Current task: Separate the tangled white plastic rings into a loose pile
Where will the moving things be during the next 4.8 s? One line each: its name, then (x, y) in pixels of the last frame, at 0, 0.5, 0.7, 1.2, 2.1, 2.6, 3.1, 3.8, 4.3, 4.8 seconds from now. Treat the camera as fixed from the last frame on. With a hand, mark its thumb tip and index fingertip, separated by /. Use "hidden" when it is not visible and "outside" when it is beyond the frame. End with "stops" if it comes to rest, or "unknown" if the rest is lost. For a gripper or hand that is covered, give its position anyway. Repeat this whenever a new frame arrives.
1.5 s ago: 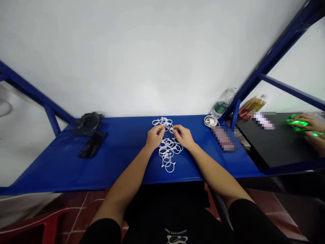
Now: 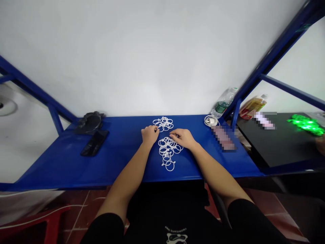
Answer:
white plastic ring: (159, 129) (162, 130) (165, 134) (169, 134) hidden hidden hidden hidden hidden hidden
white plastic ring: hidden hidden hidden hidden (160, 128) (167, 131) (169, 133) hidden hidden hidden
white plastic ring: (156, 122) (156, 122) (156, 122) (156, 122) (156, 122) (156, 122) (156, 122) (154, 124) (156, 129) (160, 131)
left hand: (158, 129)/(158, 128) (161, 130)/(163, 128) (167, 133)/(170, 130) (170, 133)/(171, 134) (161, 130)/(161, 129) (169, 131)/(168, 133) (169, 130)/(169, 130) (159, 129)/(160, 122) (158, 128)/(160, 127) (161, 129)/(164, 128)
right hand: (170, 135)/(169, 135) (170, 134)/(168, 130) (168, 136)/(165, 133) (171, 132)/(169, 133) (173, 133)/(173, 134) (172, 132)/(168, 130) (172, 131)/(168, 131) (175, 130)/(175, 132) (174, 137)/(171, 134) (174, 135)/(172, 134)

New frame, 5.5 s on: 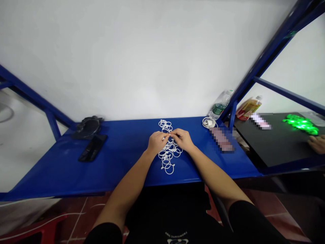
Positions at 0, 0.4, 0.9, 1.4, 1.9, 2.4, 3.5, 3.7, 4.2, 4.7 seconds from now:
white plastic ring: hidden hidden hidden hidden (168, 127) (167, 129) (168, 136) (170, 137) hidden hidden
left hand: (168, 135)/(169, 137) (166, 134)/(164, 133) (168, 135)/(170, 133) (167, 134)/(168, 134) (168, 138)/(168, 140) (165, 134)/(165, 137) (168, 135)/(168, 136) (170, 135)/(170, 136) (164, 135)/(164, 133) (163, 133)/(160, 126)
right hand: (171, 134)/(169, 135) (171, 138)/(171, 139) (170, 135)/(169, 135) (171, 134)/(170, 135) (168, 126)/(165, 123) (167, 128)/(165, 127) (170, 135)/(168, 135) (170, 134)/(170, 135) stops

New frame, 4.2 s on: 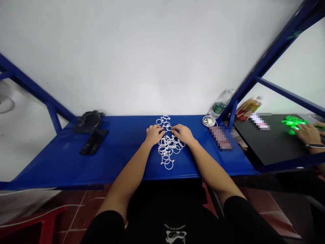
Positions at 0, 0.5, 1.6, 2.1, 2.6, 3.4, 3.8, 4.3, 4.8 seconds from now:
white plastic ring: hidden (159, 125) (167, 126) (169, 130) (172, 134) hidden hidden hidden hidden
white plastic ring: hidden hidden hidden hidden hidden (161, 129) (167, 129) (170, 131) (172, 131)
left hand: (165, 131)/(164, 129) (163, 129)/(161, 123) (168, 130)/(169, 126) (168, 128)/(168, 129) (169, 129)/(170, 131) (162, 130)/(161, 131) (168, 131)/(167, 132) (169, 131)/(170, 131) (163, 127)/(163, 122)

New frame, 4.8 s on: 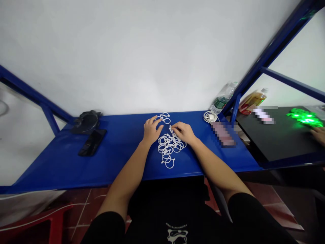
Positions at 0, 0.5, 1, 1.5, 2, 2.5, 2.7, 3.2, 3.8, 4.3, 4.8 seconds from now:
white plastic ring: (167, 121) (167, 121) (165, 124) (163, 130) (167, 129) (168, 127) (169, 128) (170, 130) (170, 130) hidden hidden
white plastic ring: (158, 119) (158, 119) (158, 119) (158, 119) (158, 119) (158, 119) (158, 119) (159, 118) (160, 123) (166, 128) (166, 129)
left hand: (162, 125)/(162, 120) (168, 131)/(169, 126) (164, 127)/(162, 128) (163, 128)/(162, 130) (168, 127)/(170, 128) (169, 128)/(169, 128) (170, 129)/(171, 131) (162, 125)/(162, 120) (162, 125)/(164, 122) (168, 128)/(169, 127) (166, 127)/(168, 127)

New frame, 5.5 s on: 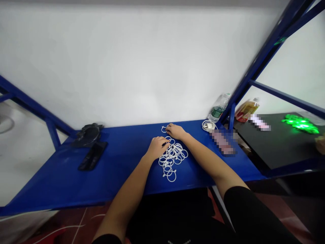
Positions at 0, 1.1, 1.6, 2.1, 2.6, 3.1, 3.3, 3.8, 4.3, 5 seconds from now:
pile of white plastic rings: (171, 157) (171, 157) (171, 157) (171, 157) (171, 157) (171, 157) (171, 157) (171, 157) (172, 155) (170, 150)
white plastic ring: (165, 129) (167, 136) (168, 136) (169, 136) (168, 139) (168, 139) hidden hidden hidden hidden
white plastic ring: (168, 127) (170, 132) (184, 132) (184, 132) (183, 133) (182, 135) (174, 137) (173, 141) hidden hidden
left hand: (169, 143)/(170, 143) (165, 137)/(166, 133) (167, 137)/(166, 138) (167, 139)/(166, 140) (162, 140)/(164, 141) (168, 142)/(169, 142) (170, 141)/(171, 139) (170, 141)/(171, 143) (175, 177)/(181, 148) (173, 155)/(173, 142)
right hand: (168, 132)/(166, 131) (169, 143)/(167, 142) (181, 132)/(180, 129) (170, 141)/(166, 139) (182, 134)/(180, 128) (182, 136)/(178, 134) (174, 139)/(170, 137) (173, 142)/(170, 142) (180, 137)/(178, 137) (171, 145)/(170, 137)

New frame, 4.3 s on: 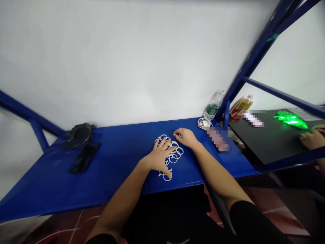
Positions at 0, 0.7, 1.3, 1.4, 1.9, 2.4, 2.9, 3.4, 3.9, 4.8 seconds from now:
white plastic ring: hidden hidden hidden hidden hidden hidden hidden (175, 136) (175, 136) (166, 140)
left hand: (171, 176)/(177, 146) (169, 153)/(169, 140) (168, 151)/(164, 143) (168, 151)/(165, 141) (168, 151)/(165, 140) (167, 147)/(164, 138) (167, 145)/(164, 136) (168, 145)/(167, 141) (165, 140)/(164, 135) (164, 140)/(167, 139)
right hand: (176, 135)/(174, 135) (167, 144)/(166, 135) (164, 149)/(161, 136) (165, 149)/(162, 137) (163, 146)/(162, 134) (166, 143)/(168, 135) (167, 141)/(169, 133) (174, 137)/(170, 134) (177, 138)/(170, 135) (168, 140)/(163, 140)

